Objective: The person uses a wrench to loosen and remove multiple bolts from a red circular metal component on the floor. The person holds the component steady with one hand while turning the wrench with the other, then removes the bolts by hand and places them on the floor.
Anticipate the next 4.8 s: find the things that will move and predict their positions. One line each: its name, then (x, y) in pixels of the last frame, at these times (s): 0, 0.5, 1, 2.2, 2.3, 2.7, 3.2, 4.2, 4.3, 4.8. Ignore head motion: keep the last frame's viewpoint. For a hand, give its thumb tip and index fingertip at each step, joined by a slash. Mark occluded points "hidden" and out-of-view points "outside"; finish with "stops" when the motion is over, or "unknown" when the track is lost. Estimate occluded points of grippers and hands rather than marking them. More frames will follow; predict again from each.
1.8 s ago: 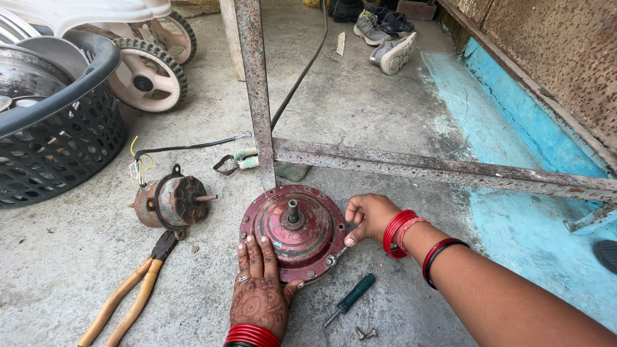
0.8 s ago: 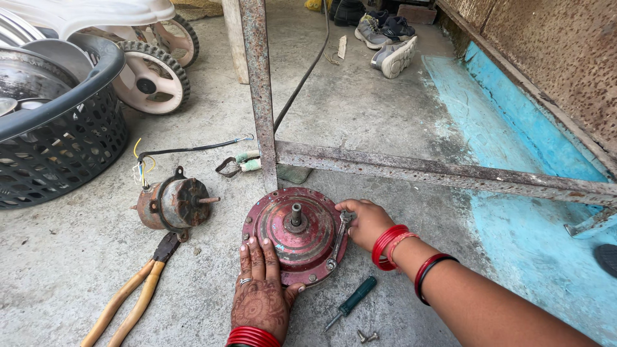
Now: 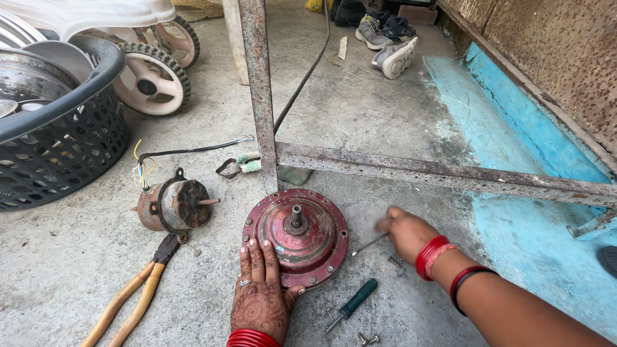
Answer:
steel wrench: (372, 242) (386, 239) (365, 275) (356, 276) (357, 275) (356, 277) (357, 272) (343, 244) (341, 230) (376, 211)
right hand: (387, 239)/(380, 234) (401, 250)/(388, 246) (372, 272)/(370, 282) (363, 278)/(365, 284) (362, 278)/(364, 284) (365, 287)/(361, 285) (364, 280)/(363, 279) (349, 222)/(351, 215) (341, 208)/(343, 200) (382, 198)/(380, 191)

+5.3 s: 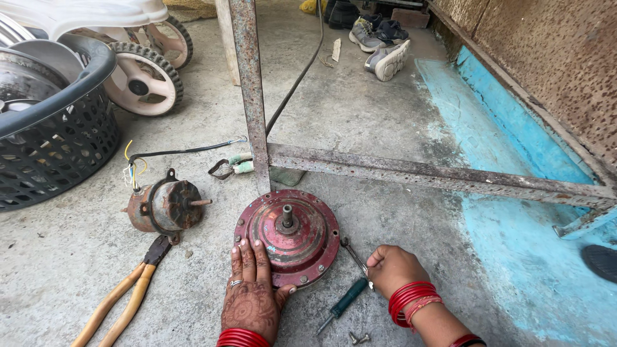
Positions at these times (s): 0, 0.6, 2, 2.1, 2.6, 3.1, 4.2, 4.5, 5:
steel wrench: (358, 261) (348, 246) stops
right hand: (370, 274)/(373, 268) (312, 280)/(324, 262) (318, 277)/(317, 261) (317, 275)/(322, 261) (318, 274)/(325, 268) (317, 271)/(322, 267) (315, 277)/(322, 259) (319, 270)/(314, 265) (318, 275)/(317, 262)

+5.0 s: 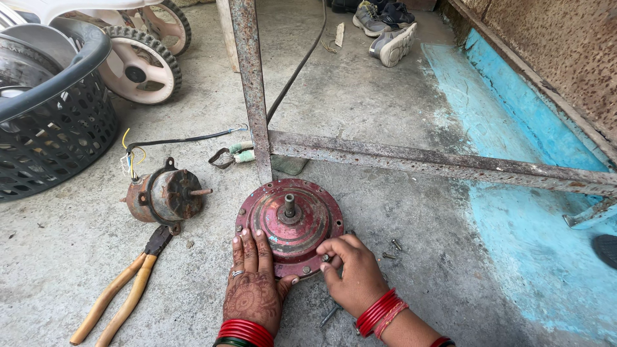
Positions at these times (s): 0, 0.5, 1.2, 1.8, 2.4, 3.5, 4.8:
small hex bolt: (325, 257) (325, 257) (325, 257) (326, 257) (325, 256) (342, 248) (405, 214)
right hand: (322, 266)/(321, 253) (320, 267)/(325, 245) (324, 265)/(318, 254) (322, 267)/(325, 247) (322, 260)/(321, 251) (344, 252)/(343, 244) (405, 220)/(409, 215)

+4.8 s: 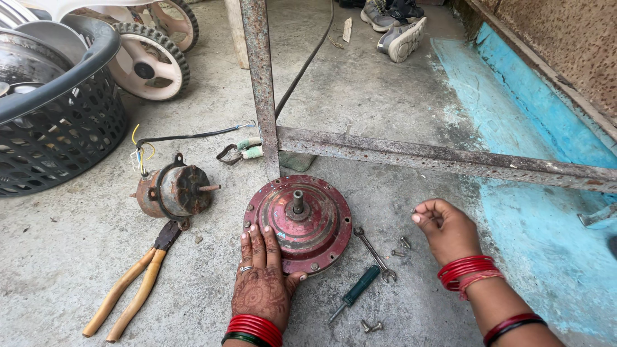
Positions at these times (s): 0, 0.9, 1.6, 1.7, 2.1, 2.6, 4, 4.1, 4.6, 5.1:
steel wrench: (374, 254) (374, 254) (376, 258) (375, 258) (376, 259) (376, 264) stops
small hex bolt: (415, 212) (397, 236) hidden hidden hidden hidden (404, 251) stops
pair of small bolts: (371, 327) (371, 327) (371, 327) (371, 327) (371, 327) (371, 327) hidden hidden (365, 338) hidden
green-handled screwdriver: (357, 291) (357, 291) (357, 291) (357, 291) (357, 291) (357, 291) (353, 292) (351, 289) (346, 284) (346, 284)
left hand: (304, 273)/(265, 225) (306, 274)/(267, 226) (310, 286)/(274, 236) (311, 292)/(279, 236) (309, 301)/(293, 240) (308, 307)/(291, 243) (284, 287)/(293, 244) stops
right hand: (414, 218)/(418, 214) (396, 234)/(398, 229) (387, 262)/(374, 251) (390, 279)/(374, 262) (383, 281)/(376, 261) (378, 278)/(386, 269) (370, 338)/(367, 320) (375, 333)/(367, 324) (371, 344)/(367, 333) (370, 339)/(364, 328)

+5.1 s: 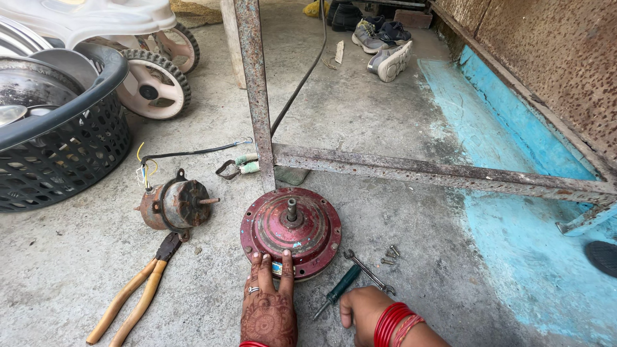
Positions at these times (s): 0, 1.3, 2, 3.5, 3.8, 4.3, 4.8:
steel wrench: (368, 272) (368, 272) (365, 270) (357, 259) (356, 264) (353, 261) (349, 268)
left hand: (278, 295)/(285, 250) (278, 291)/(285, 248) (283, 300)/(285, 248) (301, 280)/(272, 233) (300, 279)/(272, 233) (300, 279)/(271, 235) (305, 276)/(262, 230)
right hand: (361, 340)/(355, 330) (374, 288)/(385, 275) (371, 285)/(378, 283) (365, 260)/(369, 273) (365, 264)/(366, 278) (363, 263)/(365, 280) (354, 273)/(356, 284)

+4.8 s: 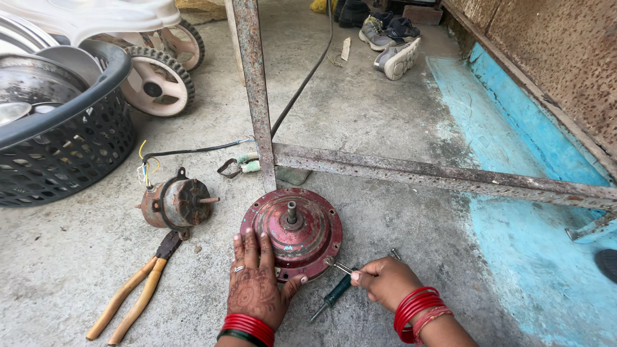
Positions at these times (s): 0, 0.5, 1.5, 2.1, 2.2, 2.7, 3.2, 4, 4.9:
steel wrench: (348, 271) (348, 271) (355, 266) (351, 268) (350, 269) (349, 271) (342, 252) (358, 300) (315, 294)
right hand: (353, 276)/(355, 287) (353, 278)/(354, 277) (362, 272)/(364, 275) (358, 277)/(358, 282) (355, 277)/(356, 281) (355, 274)/(357, 284) (347, 248)/(352, 249) (349, 288)/(351, 295) (314, 287)/(314, 294)

